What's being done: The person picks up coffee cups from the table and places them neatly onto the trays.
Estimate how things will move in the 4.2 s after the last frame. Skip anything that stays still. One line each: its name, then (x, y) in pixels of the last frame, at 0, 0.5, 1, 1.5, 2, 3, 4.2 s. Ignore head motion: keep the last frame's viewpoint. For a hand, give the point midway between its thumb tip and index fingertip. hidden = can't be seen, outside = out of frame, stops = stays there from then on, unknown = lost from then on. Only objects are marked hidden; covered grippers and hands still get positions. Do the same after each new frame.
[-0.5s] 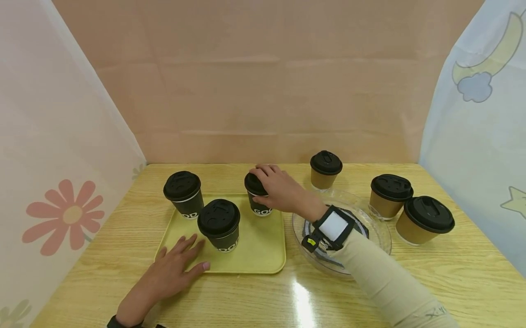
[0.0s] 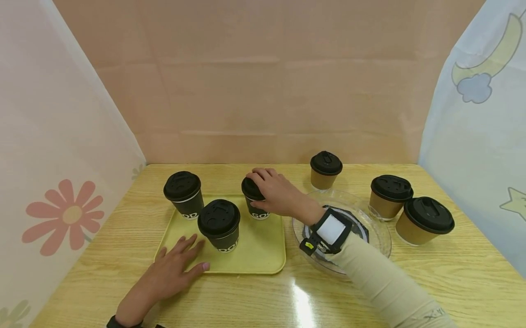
right hand: (251, 191) (251, 194) (250, 195) (250, 194) (250, 194) (278, 186) (299, 169)

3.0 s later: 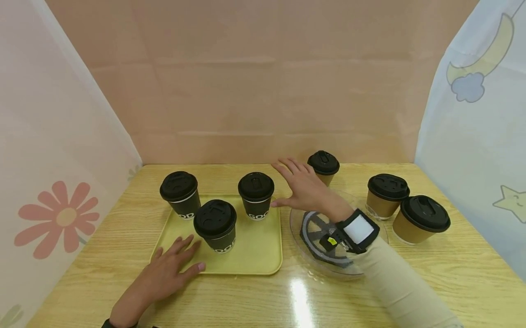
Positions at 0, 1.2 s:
right hand: (275, 185) (296, 169)

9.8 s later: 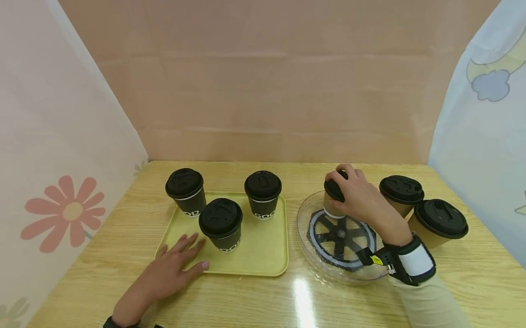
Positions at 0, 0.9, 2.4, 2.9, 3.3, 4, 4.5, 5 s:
brown coffee cup with black lid: (399, 196) (399, 196) (394, 198) (394, 198) (394, 192) (399, 181) (396, 183) (392, 191)
right hand: (334, 192) (333, 190) (391, 185) (392, 186) (394, 180) (401, 169) (398, 171) (392, 180)

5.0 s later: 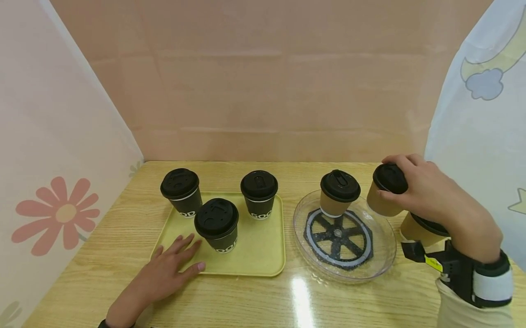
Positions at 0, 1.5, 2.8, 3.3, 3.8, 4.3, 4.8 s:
brown coffee cup with black lid: (388, 190) (337, 227) (325, 237) (325, 237) stops
right hand: (387, 179) (331, 224) (319, 239) (319, 243) (335, 219) (380, 198) (415, 195)

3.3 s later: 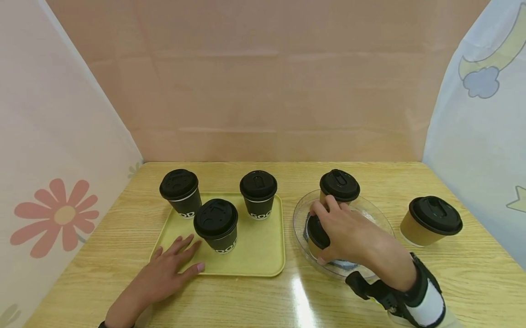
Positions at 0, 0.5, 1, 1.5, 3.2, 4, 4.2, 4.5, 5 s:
right hand: (318, 242) (335, 219) (379, 197) (414, 194) unknown

